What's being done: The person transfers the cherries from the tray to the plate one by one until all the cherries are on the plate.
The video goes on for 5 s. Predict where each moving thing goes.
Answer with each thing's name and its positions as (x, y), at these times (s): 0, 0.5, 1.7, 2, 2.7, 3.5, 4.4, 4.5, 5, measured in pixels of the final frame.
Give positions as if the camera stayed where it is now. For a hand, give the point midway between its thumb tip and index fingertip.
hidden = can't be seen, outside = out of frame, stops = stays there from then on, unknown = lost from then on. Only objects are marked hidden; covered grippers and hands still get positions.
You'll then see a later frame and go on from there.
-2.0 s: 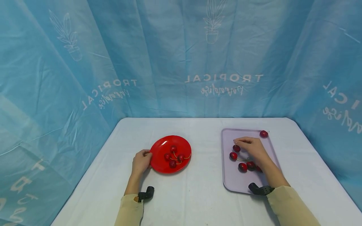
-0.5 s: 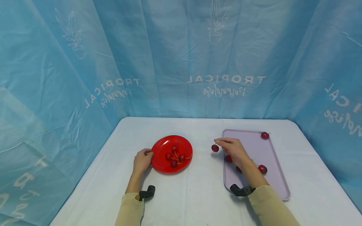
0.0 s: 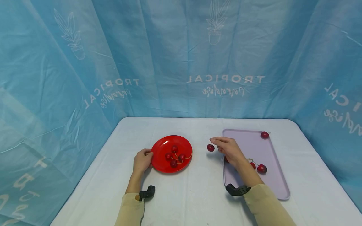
single dark red cherry: (210, 148) (204, 149) (187, 151) (184, 151) stops
right hand: (212, 140) (205, 141) (187, 144) (187, 145) (192, 149) (198, 147) (212, 150) (214, 150) (226, 148)

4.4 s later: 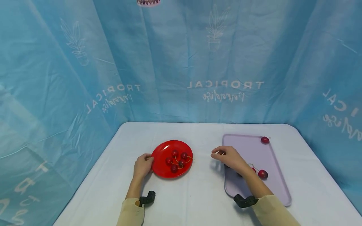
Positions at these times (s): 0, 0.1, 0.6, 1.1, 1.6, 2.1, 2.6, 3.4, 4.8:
pair of bright red cherries: (239, 174) (239, 174) (239, 174) (239, 174) (239, 174) (239, 174) (235, 168) (235, 167) (220, 157)
right hand: (212, 155) (215, 155) (226, 152) (236, 155) (237, 158) (239, 159) (242, 164) (241, 161) (227, 151)

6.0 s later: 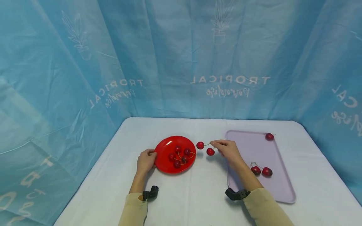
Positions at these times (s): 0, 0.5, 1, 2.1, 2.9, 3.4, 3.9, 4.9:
pair of bright red cherries: (205, 149) (199, 145) (193, 144) (185, 148) stops
right hand: (212, 143) (207, 140) (200, 139) (193, 144) (199, 146) (204, 146) (209, 147) (220, 149)

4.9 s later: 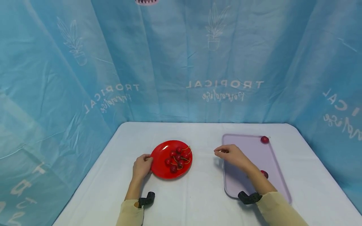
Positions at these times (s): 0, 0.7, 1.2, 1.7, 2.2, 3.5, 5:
pair of dark red cherries: (262, 175) (262, 175) (262, 175) (262, 175) (262, 175) (256, 177) (256, 168)
right hand: (216, 153) (231, 154) (237, 155) (244, 158) (251, 163) (253, 172) (254, 161)

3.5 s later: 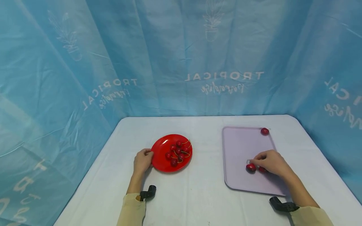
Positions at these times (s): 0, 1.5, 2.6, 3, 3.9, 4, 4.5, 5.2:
pair of dark red cherries: (256, 168) (255, 160) (240, 155) (231, 153) (212, 153) (211, 154) (199, 154) (183, 156)
right hand: (253, 163) (254, 153) (242, 149) (231, 147) (212, 147) (210, 148) (198, 149) (185, 151)

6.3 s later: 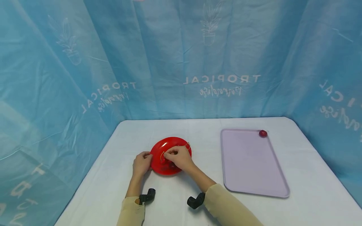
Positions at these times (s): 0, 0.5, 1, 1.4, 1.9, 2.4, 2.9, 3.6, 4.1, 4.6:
right hand: (165, 155) (165, 157) (167, 154) (176, 150) (187, 147) (196, 145) (205, 142) (224, 136) (236, 131) (245, 130)

